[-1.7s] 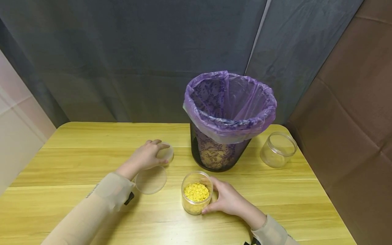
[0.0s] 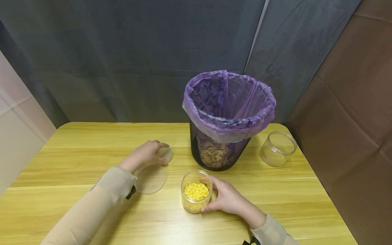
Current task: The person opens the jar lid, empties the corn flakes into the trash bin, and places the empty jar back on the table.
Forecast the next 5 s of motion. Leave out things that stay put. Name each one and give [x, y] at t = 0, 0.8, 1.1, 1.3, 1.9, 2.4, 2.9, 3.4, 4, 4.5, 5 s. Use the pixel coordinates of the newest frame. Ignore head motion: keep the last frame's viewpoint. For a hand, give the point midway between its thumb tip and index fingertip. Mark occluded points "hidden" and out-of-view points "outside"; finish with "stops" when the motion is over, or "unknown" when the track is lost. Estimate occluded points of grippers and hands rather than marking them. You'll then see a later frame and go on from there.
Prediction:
clear plastic jar: [197, 192] [197, 192] [197, 192] [197, 190] [203, 184] [217, 172] [232, 163] [250, 151] [262, 145] [272, 139] [287, 124]
yellow corn flakes: [196, 193] [196, 193] [196, 193] [197, 191] [203, 186] [216, 176] [228, 169] [244, 159] [255, 154] [265, 148] [277, 135]
left hand: [160, 154] [159, 154] [160, 153] [160, 149] [165, 136] [173, 125] [176, 113] [185, 107] [189, 109] stops
right hand: [192, 192] [192, 192] [192, 192] [193, 191] [200, 186] [212, 177] [225, 168] [243, 158] [254, 154] [264, 150] [277, 135]

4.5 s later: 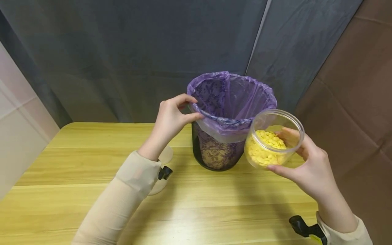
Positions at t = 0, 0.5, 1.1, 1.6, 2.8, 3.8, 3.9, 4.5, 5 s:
clear plastic jar: [274, 139] [288, 124] [295, 105] [295, 92] [294, 62] [293, 49] [293, 49] [289, 49] [288, 50]
yellow corn flakes: [266, 148] [278, 135] [287, 117] [289, 106] [296, 75] [298, 59] [297, 59] [295, 58] [293, 58]
right hand: [266, 149] [279, 134] [286, 115] [287, 100] [288, 77] [290, 57] [291, 56] [289, 54] [289, 54]

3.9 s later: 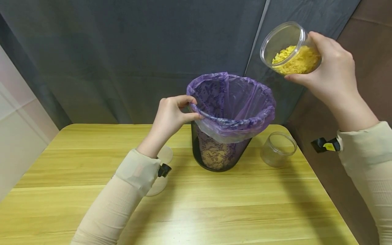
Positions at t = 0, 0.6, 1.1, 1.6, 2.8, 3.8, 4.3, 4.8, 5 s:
clear plastic jar: [291, 50] [287, 51] [286, 52] [285, 53] [283, 56] [282, 59] stops
yellow corn flakes: [295, 61] [293, 59] [291, 59] [289, 60] [284, 62] [283, 66] [282, 66] [277, 70] [277, 70]
right hand: [289, 58] [287, 56] [287, 55] [285, 55] [284, 56] [283, 59] stops

